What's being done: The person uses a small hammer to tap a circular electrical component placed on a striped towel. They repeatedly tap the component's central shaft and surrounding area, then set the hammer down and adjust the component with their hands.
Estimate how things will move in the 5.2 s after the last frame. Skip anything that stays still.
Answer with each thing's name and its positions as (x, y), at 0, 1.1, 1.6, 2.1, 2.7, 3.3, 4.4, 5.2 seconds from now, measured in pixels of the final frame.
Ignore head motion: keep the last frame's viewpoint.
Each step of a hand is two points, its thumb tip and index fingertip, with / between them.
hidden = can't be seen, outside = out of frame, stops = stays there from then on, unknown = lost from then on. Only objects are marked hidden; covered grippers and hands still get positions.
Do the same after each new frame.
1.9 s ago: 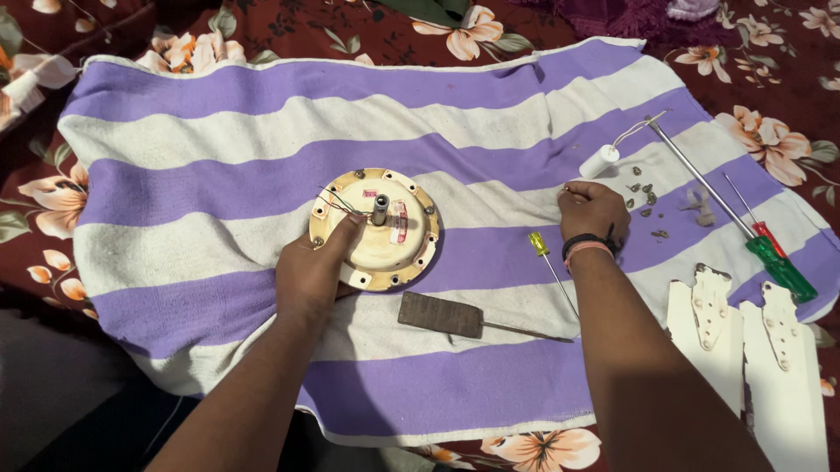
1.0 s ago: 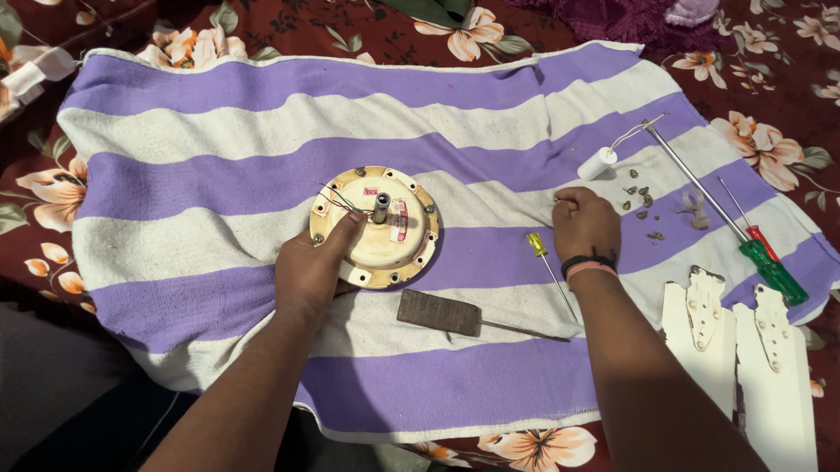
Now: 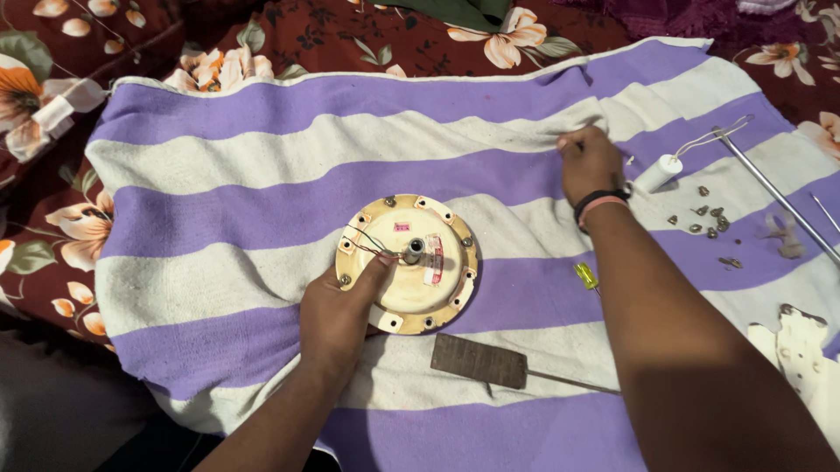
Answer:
round cream fan motor: (407, 264) (407, 264) (407, 264) (407, 264) (407, 264) (407, 264) (422, 270) (423, 269)
screwdriver with wooden block handle: (491, 363) (491, 363) (491, 363) (491, 363) (491, 363) (477, 357) (494, 264) (506, 266)
left hand: (385, 258)/(391, 261) (391, 259)/(391, 267) (391, 258)/(391, 267) (395, 258)/(393, 266) (397, 261)/(392, 269) (399, 263)/(390, 268) (387, 301)/(389, 265) (361, 273)/(384, 272)
right hand: (562, 138)/(563, 140) (623, 203)/(625, 195) (637, 221)/(663, 197) (546, 295)/(550, 263) (617, 311)/(615, 276) (463, 401)/(473, 340) (489, 280)/(505, 258) (481, 290)/(493, 282)

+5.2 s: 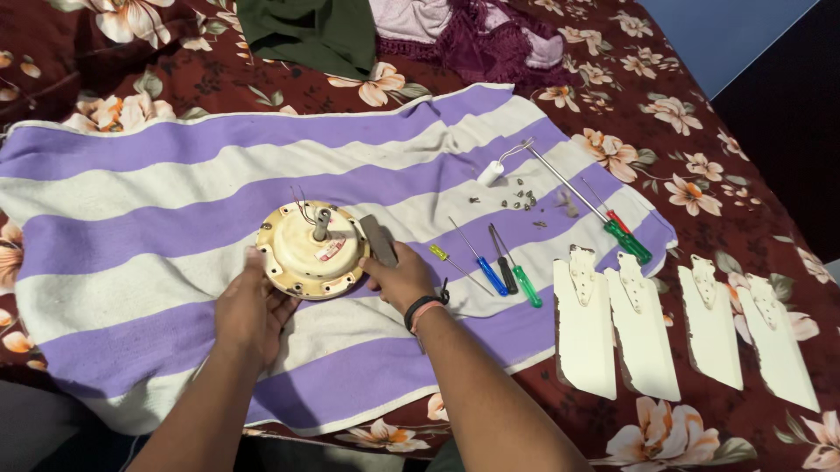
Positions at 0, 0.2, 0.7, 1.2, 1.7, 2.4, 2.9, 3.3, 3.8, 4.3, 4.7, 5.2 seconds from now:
screwdriver with wooden block handle: (381, 244) (380, 240) (381, 243) (392, 238) (417, 177) (400, 188) (405, 188) (378, 209) (380, 245) (388, 245) (409, 234) (409, 219)
left hand: (259, 259)/(280, 260) (293, 290)/(281, 251) (288, 270)/(284, 252) (278, 262)/(290, 259) (272, 260)/(284, 255) (275, 260)/(282, 255) stops
right hand: (361, 259)/(371, 255) (361, 259)/(372, 254) (352, 258)/(366, 255) (377, 244)/(377, 256) (414, 178)/(408, 166) (426, 168)/(381, 177) (435, 170)/(385, 179) (390, 188)/(355, 170) (371, 211)/(362, 229) (366, 222)/(384, 188) (404, 200)/(424, 204) (396, 198)/(422, 206)

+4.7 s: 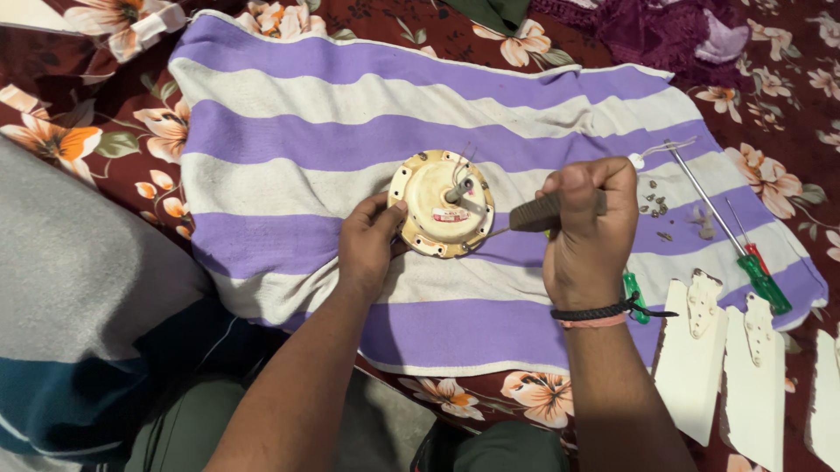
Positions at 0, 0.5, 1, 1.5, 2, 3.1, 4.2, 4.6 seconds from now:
screwdriver with wooden block handle: (546, 212) (549, 196) (516, 206) (527, 211) (526, 247) (524, 188) (522, 201) (540, 192)
right hand: (576, 173)/(587, 183) (560, 169)/(576, 186) (501, 217)/(509, 188) (519, 220)/(532, 190) (578, 255)/(536, 261) (517, 200)/(535, 144) (536, 173)/(534, 155) (572, 179)/(576, 135)

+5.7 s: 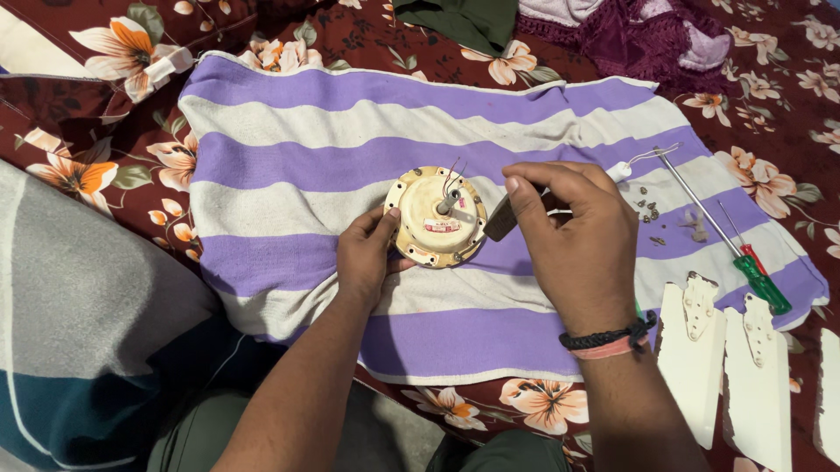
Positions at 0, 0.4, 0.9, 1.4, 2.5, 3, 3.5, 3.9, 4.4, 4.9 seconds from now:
screwdriver with wooden block handle: (507, 215) (512, 202) (511, 205) (509, 204) (531, 194) (512, 200) (509, 189) (510, 190) (509, 204) (506, 213)
right hand: (510, 183)/(512, 169) (527, 182)/(520, 152) (518, 179)/(527, 153) (519, 181)/(516, 157) (565, 183)/(547, 151) (518, 181)/(522, 159) (521, 187)/(513, 166) (531, 191)/(518, 169) (548, 195)/(533, 163) (507, 200)/(532, 177)

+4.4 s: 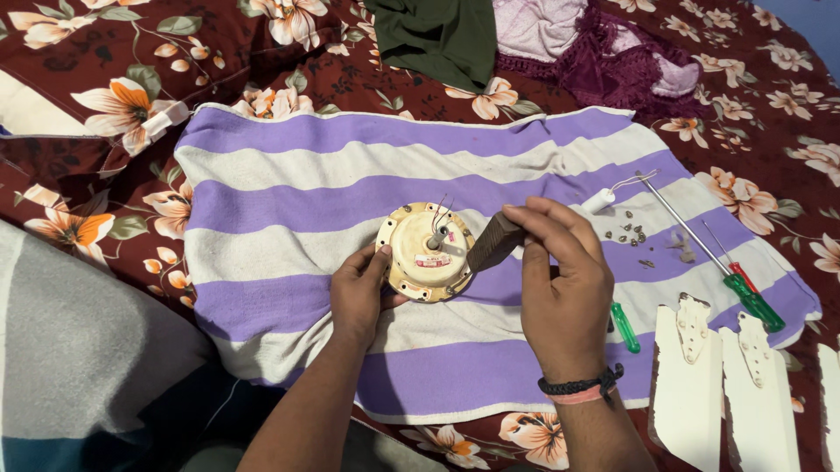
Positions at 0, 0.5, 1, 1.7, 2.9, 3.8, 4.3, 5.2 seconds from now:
screwdriver with wooden block handle: (493, 244) (491, 253) (498, 242) (510, 238) (511, 243) (495, 247) stops
right hand: (530, 234)/(513, 205) (491, 240)/(513, 218) (512, 239)/(514, 221) (544, 237)/(533, 197) (528, 241)/(550, 210) (502, 242)/(522, 222) (513, 241)/(532, 225) (503, 236)/(513, 208)

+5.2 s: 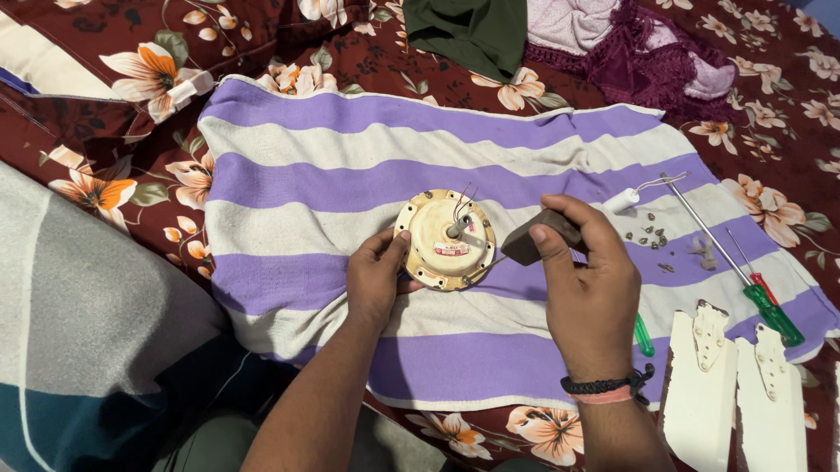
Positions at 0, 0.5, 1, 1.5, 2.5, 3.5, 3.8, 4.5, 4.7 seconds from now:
screwdriver with wooden block handle: (532, 239) (525, 237) (521, 238) (534, 236) (528, 245) (524, 248) (530, 254) (531, 271) (528, 270)
right hand: (535, 229)/(547, 202) (551, 233)/(536, 206) (540, 224)/(532, 215) (559, 226)/(565, 197) (548, 230)/(544, 215) (565, 256)/(537, 217) (540, 233)/(546, 227) (538, 263)/(552, 239) (521, 255)/(537, 239)

